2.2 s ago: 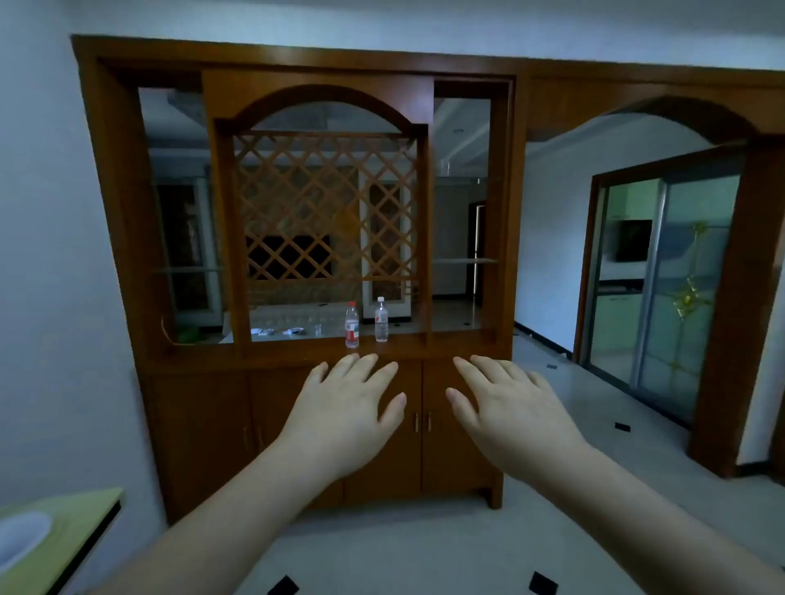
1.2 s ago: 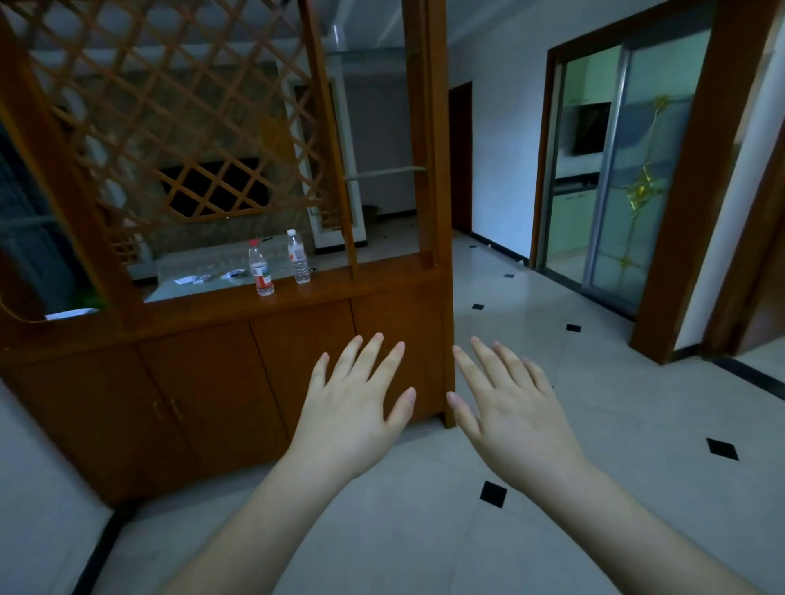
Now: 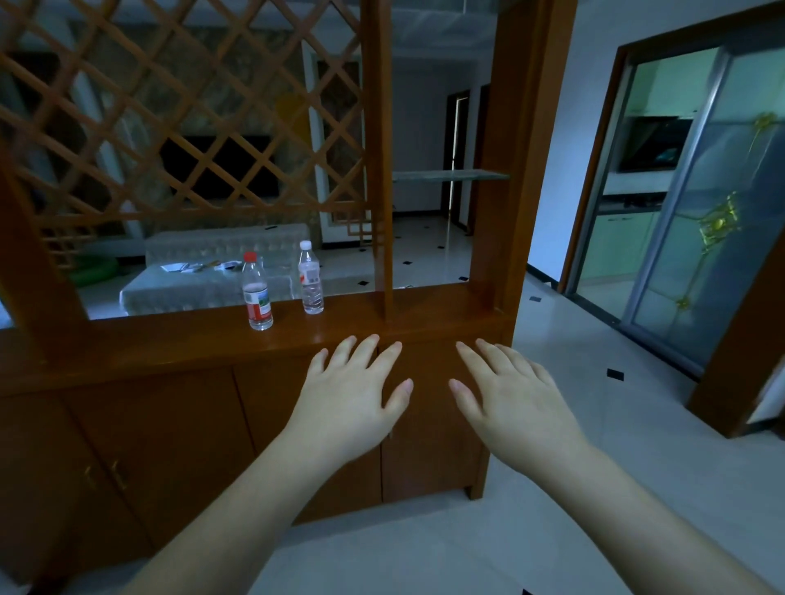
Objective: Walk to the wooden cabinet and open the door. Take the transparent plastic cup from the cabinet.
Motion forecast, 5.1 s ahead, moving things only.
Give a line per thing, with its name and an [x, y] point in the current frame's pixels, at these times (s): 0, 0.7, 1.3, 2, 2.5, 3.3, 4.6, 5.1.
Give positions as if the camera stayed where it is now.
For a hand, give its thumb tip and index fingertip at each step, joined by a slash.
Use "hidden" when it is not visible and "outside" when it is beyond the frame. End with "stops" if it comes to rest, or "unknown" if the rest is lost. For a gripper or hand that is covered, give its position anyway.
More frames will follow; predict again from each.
transparent plastic cup: outside outside outside outside outside outside [421, 67] [493, 112]
left hand: [412, 374]/[399, 331] [471, 225]/[461, 206] [418, 140]/[412, 121] [419, 25]/outside outside outside [414, 74]/[419, 75] [481, 121]/[491, 120]
right hand: [452, 378]/[459, 339] [503, 217]/[503, 199] [435, 131]/[437, 113] outside outside outside [427, 30]/[422, 40] [497, 78]/[498, 81]

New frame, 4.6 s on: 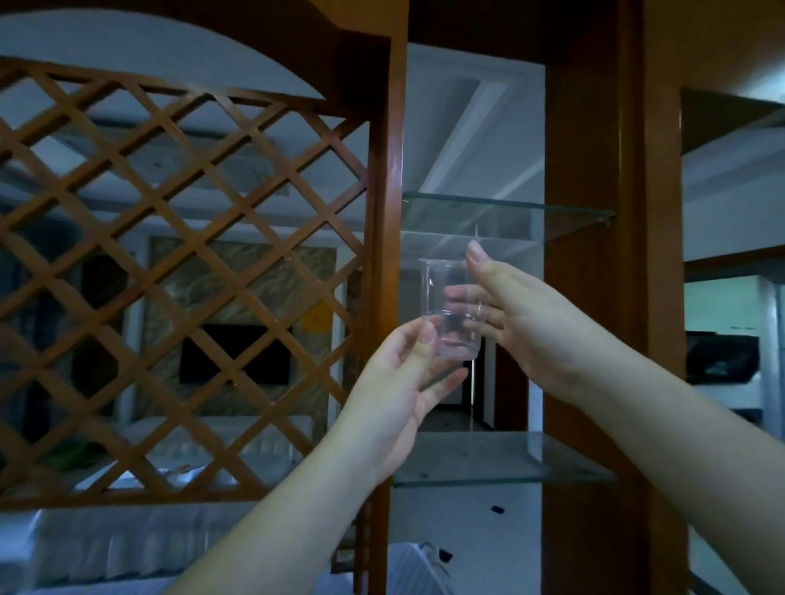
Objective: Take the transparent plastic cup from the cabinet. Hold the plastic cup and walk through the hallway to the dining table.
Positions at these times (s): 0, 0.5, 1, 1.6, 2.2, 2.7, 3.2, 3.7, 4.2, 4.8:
transparent plastic cup: [451, 308] [654, 424] outside hidden hidden hidden hidden hidden hidden hidden
left hand: [435, 321]/[446, 318] [614, 442]/[621, 424] outside unknown
right hand: [467, 250]/[453, 264] [674, 362]/[633, 347] unknown

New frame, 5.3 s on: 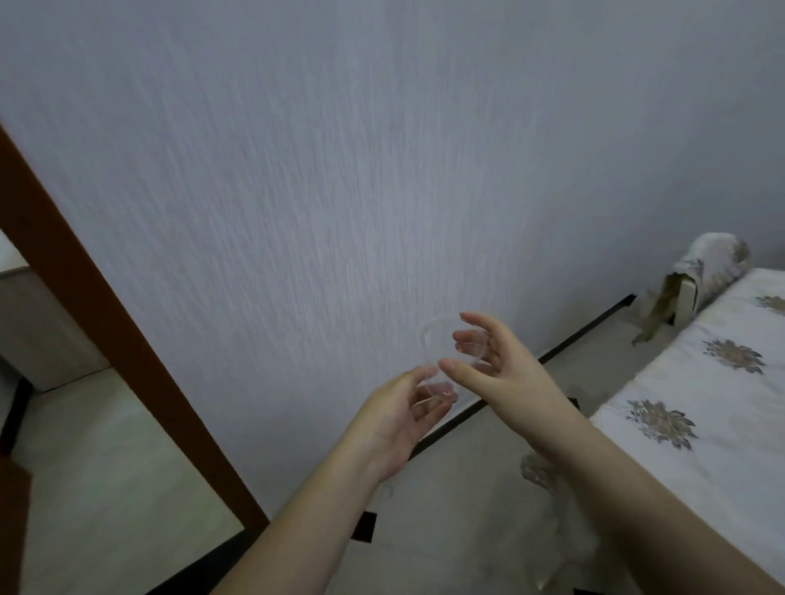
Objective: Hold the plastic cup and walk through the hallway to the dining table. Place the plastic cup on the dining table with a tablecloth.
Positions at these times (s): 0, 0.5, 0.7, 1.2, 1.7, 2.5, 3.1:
transparent plastic cup: [449, 355] [508, 263] [520, 243] [513, 217] [584, 213] [717, 211] [781, 242]
left hand: [431, 368]/[441, 373] [494, 282]/[503, 283] [504, 260]/[513, 261] [506, 225]/[511, 228] [574, 226]/[579, 230] [704, 229]/[708, 232] [767, 253]/[774, 256]
right hand: [445, 362]/[458, 313] [507, 259]/[519, 236] [517, 236]/[528, 219] [505, 215]/[523, 202] [572, 203]/[595, 196] [704, 193]/[733, 190] [762, 228]/outside

